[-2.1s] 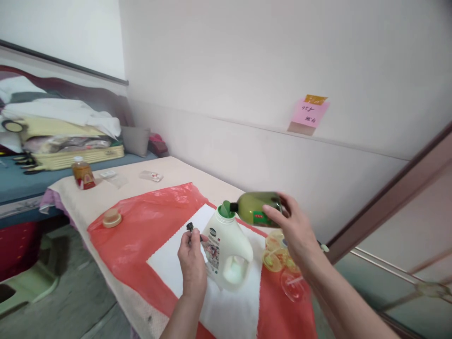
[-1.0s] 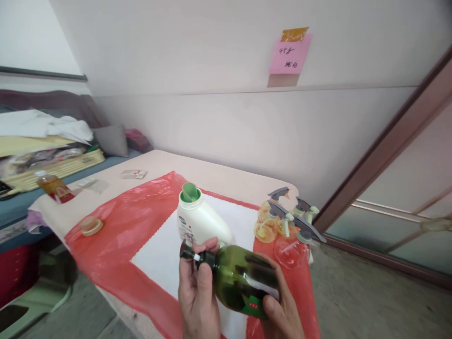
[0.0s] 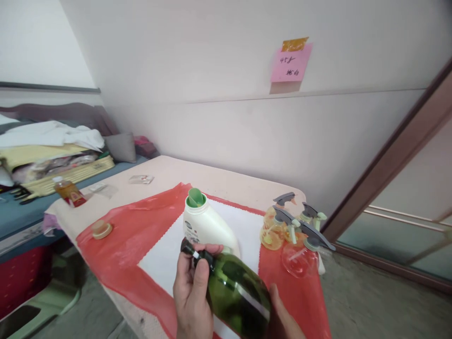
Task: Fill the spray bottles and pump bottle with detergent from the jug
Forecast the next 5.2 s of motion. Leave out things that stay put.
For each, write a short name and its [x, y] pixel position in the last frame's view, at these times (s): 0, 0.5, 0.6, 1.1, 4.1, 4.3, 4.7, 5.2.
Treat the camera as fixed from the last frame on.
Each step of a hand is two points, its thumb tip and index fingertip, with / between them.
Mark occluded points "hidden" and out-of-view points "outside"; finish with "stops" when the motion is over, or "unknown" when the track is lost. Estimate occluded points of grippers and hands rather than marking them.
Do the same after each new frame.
dark green pump bottle: [238, 297] [228, 287] [228, 280] [226, 276] [182, 199] stops
black pump head: [196, 254] [188, 248] [188, 247] [184, 247] [177, 184] stops
clear pink spray bottle: [297, 260] [297, 260] [297, 260] [297, 260] [307, 273] [252, 284] [234, 307] [241, 308]
gray trigger spray head: [314, 236] [314, 236] [314, 236] [314, 236] [289, 248] [232, 255] [199, 253] [189, 263]
left hand: [200, 259]/[200, 249] [199, 257]/[199, 249] [202, 256]/[202, 247] [203, 256]/[200, 246] [341, 284]/[349, 267] [263, 275]/[265, 260] [213, 262]/[187, 243] [218, 270]/[223, 272]
right hand: [268, 292]/[235, 268] [265, 283]/[232, 269] [269, 301]/[246, 262] [266, 303]/[242, 264] unknown

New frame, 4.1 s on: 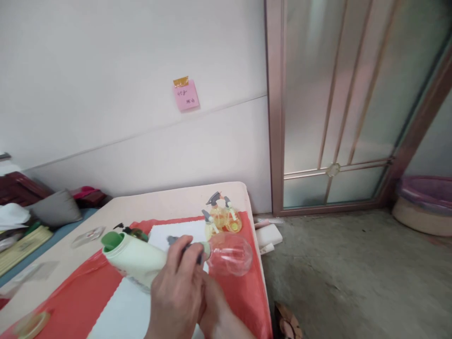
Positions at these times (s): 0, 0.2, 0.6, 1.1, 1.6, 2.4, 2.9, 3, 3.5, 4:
clear pink spray bottle: [230, 255] [188, 291] [159, 321] [158, 317] [147, 316] [169, 285] [141, 249] [130, 241] [98, 240] [81, 230]
gray trigger spray head: [185, 249] [130, 281] [107, 293] [92, 307] [77, 309] outside [53, 319] [54, 318] stops
left hand: [196, 261]/[201, 246] [138, 285]/[141, 272] [110, 295]/[86, 291] [115, 300]/[129, 298] [100, 301]/[111, 297] [14, 332]/[48, 319] [60, 307]/[85, 299] [63, 305]/[87, 299] [67, 301]/[90, 295] [66, 302]/[90, 296]

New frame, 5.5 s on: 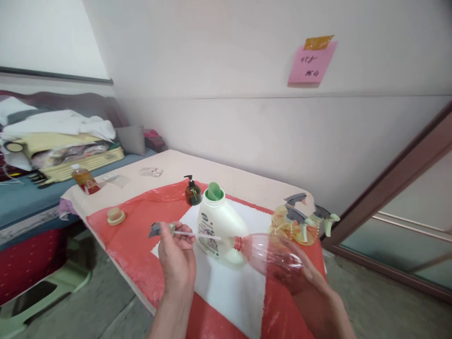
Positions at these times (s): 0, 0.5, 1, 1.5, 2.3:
clear pink spray bottle: [272, 255] [282, 279] [295, 282] [266, 289] [266, 281]
gray trigger spray head: [159, 230] [203, 247] [206, 248] [202, 245] [197, 240]
left hand: [164, 223]/[177, 227] [217, 246]/[230, 243] [225, 247]/[235, 245] unknown
right hand: [303, 263]/[284, 242] [313, 304]/[281, 252] [323, 320]/[290, 257] [288, 283]/[256, 266] [282, 300]/[256, 258]

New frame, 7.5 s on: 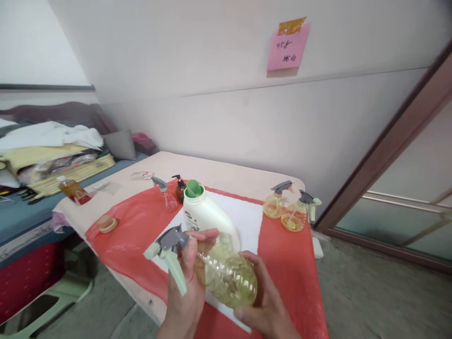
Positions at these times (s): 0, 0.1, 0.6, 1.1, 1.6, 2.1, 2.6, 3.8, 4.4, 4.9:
ribbed yellow spray bottle: [227, 275] [227, 275] [228, 276] [238, 265] [239, 212] [214, 184] [187, 164] [252, 238] [229, 258] [233, 261]
gray and green spray head: [169, 245] [167, 245] [172, 247] [118, 251] [115, 247] [116, 243] [115, 244] [123, 241] [165, 245] [167, 250]
left hand: [193, 240]/[201, 240] [192, 238]/[199, 238] [194, 239]/[199, 238] [137, 234]/[159, 232] [138, 232]/[156, 231] [139, 230]/[158, 229] [138, 230]/[156, 230] [145, 229]/[163, 229] [182, 239]/[200, 233] [189, 239]/[205, 233]
right hand: [241, 305]/[237, 257] [242, 308]/[241, 252] [252, 266]/[225, 264] [265, 280]/[251, 248] [256, 217]/[256, 197] [218, 187]/[228, 160] [181, 157]/[196, 134] [275, 237]/[266, 222] [256, 271]/[251, 240] [256, 284]/[254, 243]

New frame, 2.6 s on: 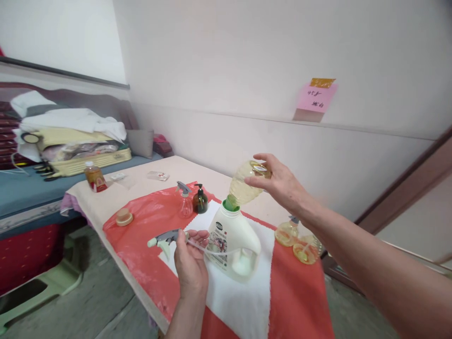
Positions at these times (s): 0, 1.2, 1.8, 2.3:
ribbed yellow spray bottle: [248, 183] [283, 260] [268, 276] [272, 279]
gray and green spray head: [166, 239] [173, 239] [210, 250] [213, 256]
left hand: [180, 231]/[193, 234] [188, 231]/[200, 234] [225, 248]/[236, 246] [232, 249]/[243, 246]
right hand: [246, 176]/[253, 158] [308, 264]/[294, 247] [297, 292]/[283, 262] [300, 305]/[288, 266]

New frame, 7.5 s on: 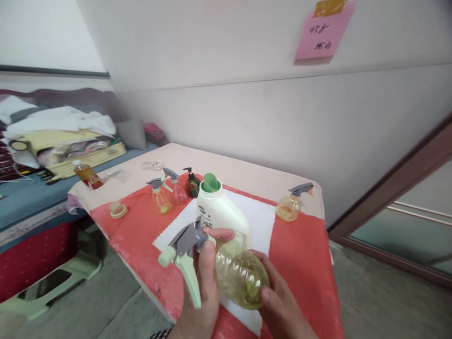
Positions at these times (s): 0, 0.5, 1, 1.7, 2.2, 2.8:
ribbed yellow spray bottle: [240, 276] [242, 269] [240, 271] [270, 243] [249, 194] [224, 162]
gray and green spray head: [186, 244] [182, 239] [182, 240] [140, 238] [156, 229] [156, 228]
left hand: [205, 239]/[214, 232] [204, 237]/[211, 232] [203, 235]/[207, 230] [155, 228]/[179, 222] [170, 223]/[185, 223] [168, 221]/[181, 220]
right hand: [260, 287]/[244, 256] [271, 272]/[248, 249] [266, 263]/[239, 255] [293, 257]/[280, 231] [259, 203]/[267, 178] [220, 159]/[235, 128]

